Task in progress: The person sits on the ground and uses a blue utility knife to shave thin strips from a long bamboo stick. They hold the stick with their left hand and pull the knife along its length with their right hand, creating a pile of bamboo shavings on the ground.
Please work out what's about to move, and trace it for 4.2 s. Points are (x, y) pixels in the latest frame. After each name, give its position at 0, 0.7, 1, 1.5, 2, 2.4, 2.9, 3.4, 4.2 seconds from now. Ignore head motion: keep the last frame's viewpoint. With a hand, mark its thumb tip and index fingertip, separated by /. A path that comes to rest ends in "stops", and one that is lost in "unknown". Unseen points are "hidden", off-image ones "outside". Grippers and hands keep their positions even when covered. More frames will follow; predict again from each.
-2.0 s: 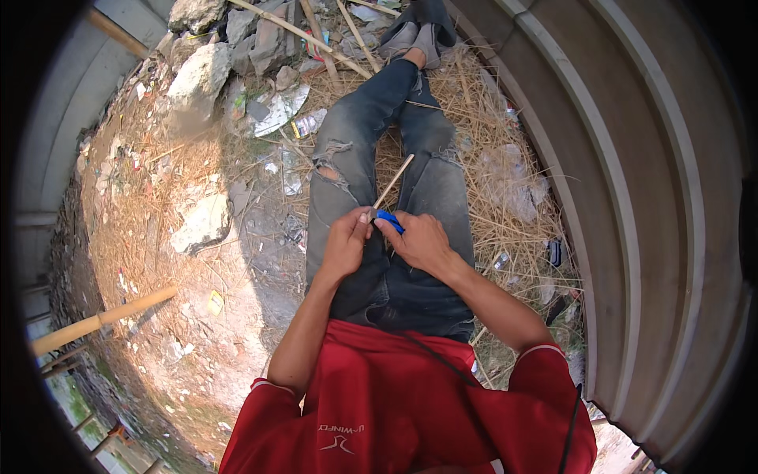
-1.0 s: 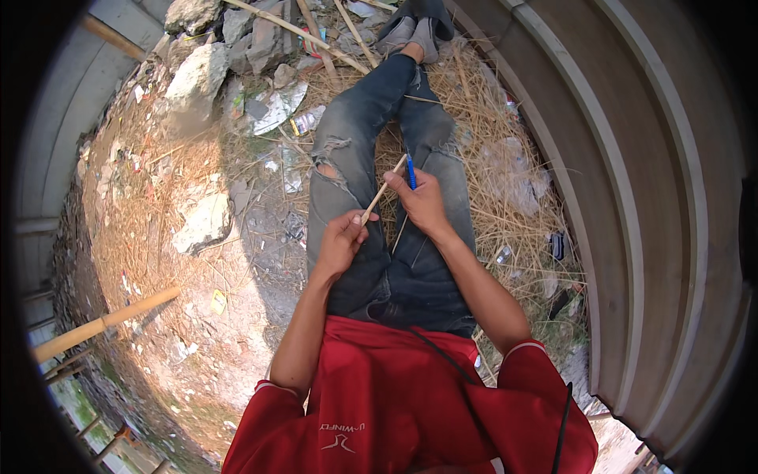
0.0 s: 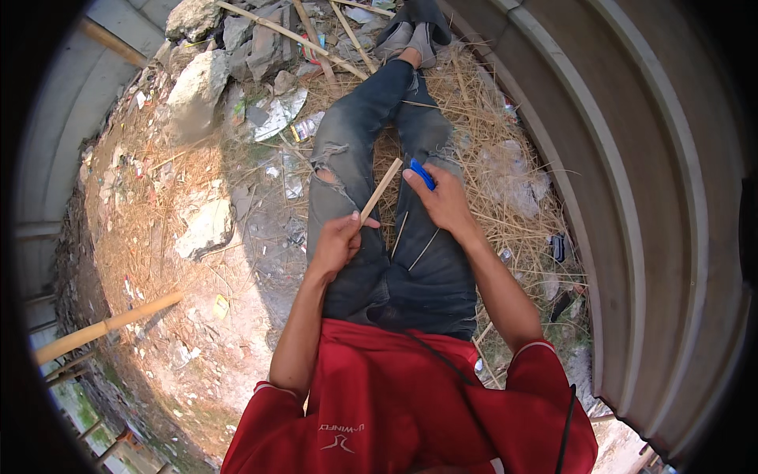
long bamboo stick: (379, 192) (377, 196) (376, 190) (381, 196) (389, 208) (374, 196) (378, 212) (364, 200) (371, 209)
blue utility knife: (423, 174) (395, 206) (385, 216) (417, 196) (515, 112) (417, 177) (488, 127) (395, 186) (435, 150)
left hand: (354, 212)/(374, 225) (354, 208)/(370, 234) (354, 209)/(362, 236) (354, 215)/(364, 241) (361, 224)/(366, 251) (352, 208)/(367, 227) (355, 227)/(366, 245) (348, 214)/(357, 235) (353, 221)/(359, 242)
right hand: (407, 174)/(421, 184) (383, 211)/(399, 217) (380, 213)/(402, 214) (405, 201)/(425, 209) (504, 109)/(505, 137) (403, 177)/(421, 193) (477, 120)/(484, 143) (385, 190)/(405, 196) (424, 148)/(441, 164)

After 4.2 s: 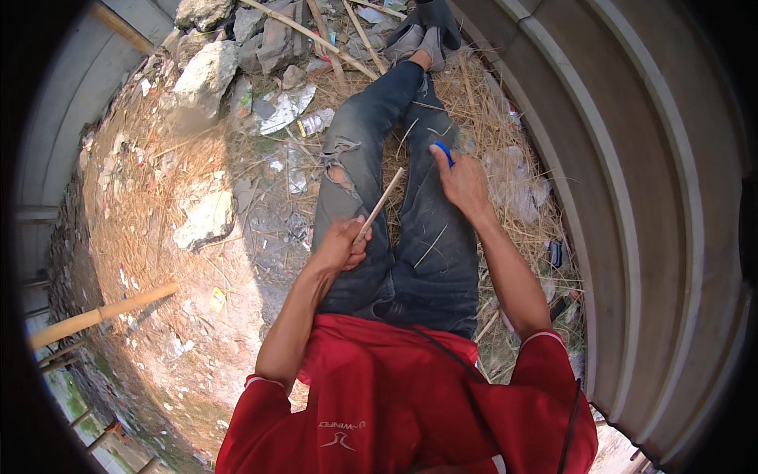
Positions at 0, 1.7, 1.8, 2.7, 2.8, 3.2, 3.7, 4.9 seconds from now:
long bamboo stick: (379, 206) (389, 195) (388, 196) (384, 204) (384, 203) stops
blue utility knife: (444, 152) (422, 189) (412, 203) (418, 181) (417, 179) (396, 218) (457, 153) (406, 189)
left hand: (360, 217)/(366, 239) (367, 210)/(375, 230) (367, 209)/(375, 230) (364, 212)/(374, 235) (366, 213)/(376, 233) (365, 213)/(383, 221) (368, 213)/(387, 217) (373, 220)/(384, 211)
right hand: (434, 149)/(449, 166) (412, 189)/(431, 202) (403, 202)/(423, 213) (396, 184)/(397, 190) (393, 186)/(394, 192) (383, 222)/(402, 224) (446, 149)/(455, 172) (389, 191)/(389, 198)

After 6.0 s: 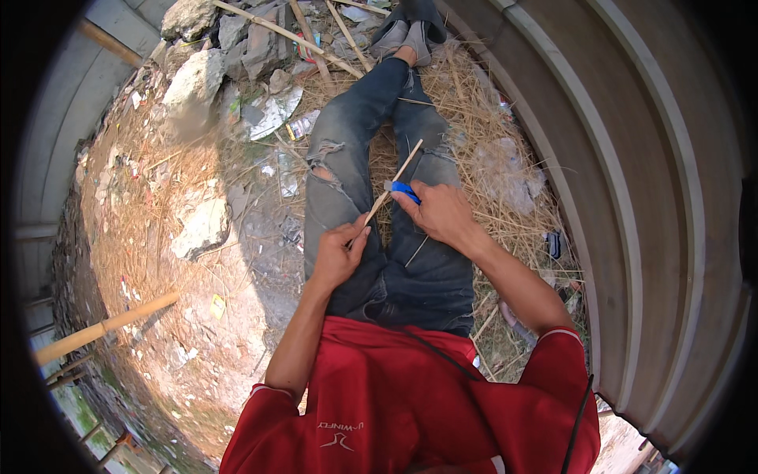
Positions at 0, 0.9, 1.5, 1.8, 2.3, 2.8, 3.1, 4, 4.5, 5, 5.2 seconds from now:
blue utility knife: (405, 191) (424, 163) (421, 173) (409, 168) (426, 166) (423, 172) (434, 171) (402, 188) (458, 137) (404, 197) (435, 160)
right hand: (400, 193)/(419, 194) (405, 174)/(426, 180) (405, 187)/(425, 187) (400, 177)/(424, 177) (419, 166)/(439, 170) (415, 167)/(432, 177) (410, 171)/(412, 177) (402, 180)/(419, 186) (450, 138)/(452, 155) (395, 200)/(412, 202) (418, 169)/(437, 176)

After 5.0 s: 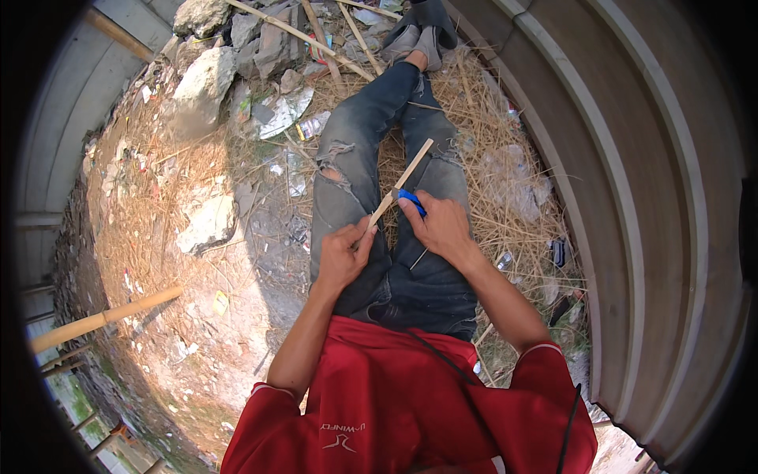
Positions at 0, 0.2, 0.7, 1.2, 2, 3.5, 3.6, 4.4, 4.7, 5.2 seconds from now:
blue utility knife: (411, 200) (443, 165) (481, 142) (409, 182) (437, 161) (428, 180) (413, 192) (408, 190) (410, 193) (480, 130)
right hand: (401, 203)/(419, 205) (426, 173)/(443, 181) (465, 140)/(472, 154) (386, 190)/(393, 193) (417, 171)/(437, 179) (414, 186)/(436, 194) (407, 192)/(431, 198) (398, 198)/(422, 199) (403, 198)/(426, 197) (458, 135)/(472, 151)

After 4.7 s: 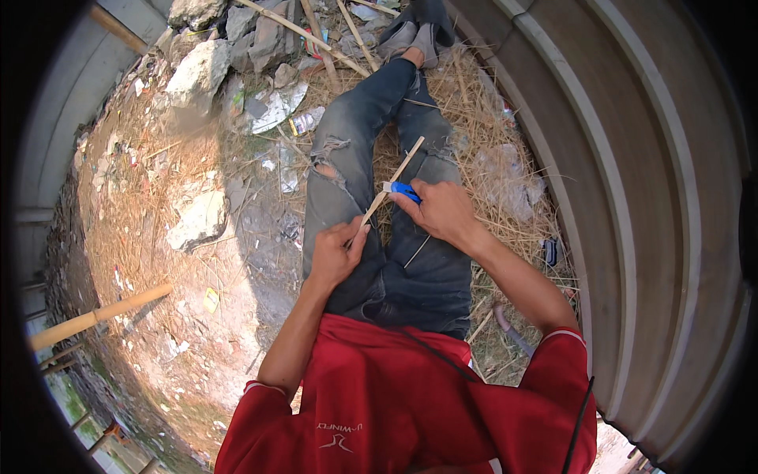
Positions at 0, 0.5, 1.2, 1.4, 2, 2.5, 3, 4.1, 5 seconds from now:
long bamboo stick: (388, 185) (392, 190) (388, 187) (390, 188) (389, 191) (396, 192) (389, 190) (121, 113) (360, 172)
blue utility knife: (405, 191) (477, 129) (429, 163) (415, 183) (431, 165) (459, 164) (403, 200) (395, 182) (401, 109)
right hand: (398, 196)/(421, 195) (455, 133)/(468, 150) (411, 175)/(433, 177) (412, 176)/(435, 180) (419, 167)/(440, 176) (438, 158)/(437, 165) (387, 206)/(397, 208) (379, 183)/(386, 199) (385, 116)/(391, 135)

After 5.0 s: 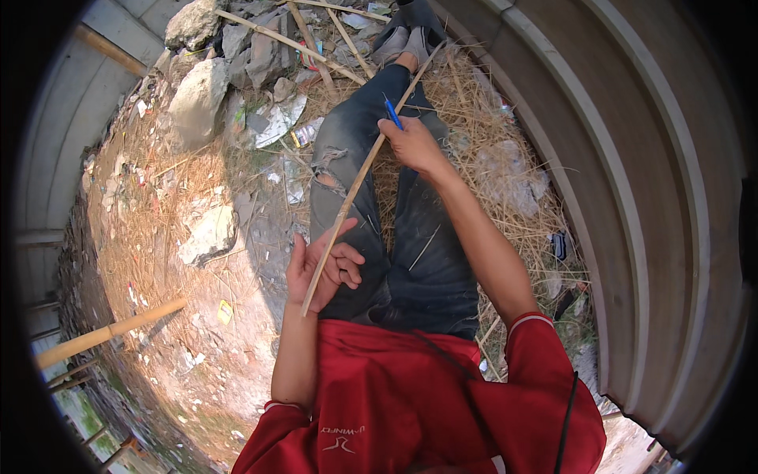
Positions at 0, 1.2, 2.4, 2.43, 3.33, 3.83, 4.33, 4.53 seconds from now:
long bamboo stick: (359, 179) (402, 198) (449, 180) (443, 176) (431, 130) (425, 115) (484, 124) (486, 109)
blue utility knife: (393, 115) (419, 214) (460, 130) (463, 141) (435, 150) (410, 194) (576, 42) (633, 37)
left hand: (304, 233)/(352, 220) (382, 269)/(384, 245) (392, 290)/(407, 265) (391, 284)/(407, 260) (396, 228)/(403, 206) (385, 212)/(384, 187) (375, 268)/(377, 249) (372, 266)/(379, 247)
right hand: (379, 122)/(386, 141) (421, 214)/(435, 222) (462, 138)/(475, 163) (462, 140)/(475, 166) (403, 150)/(413, 148) (402, 198)/(424, 197) (571, 40)/(570, 65) (629, 36)/(624, 63)

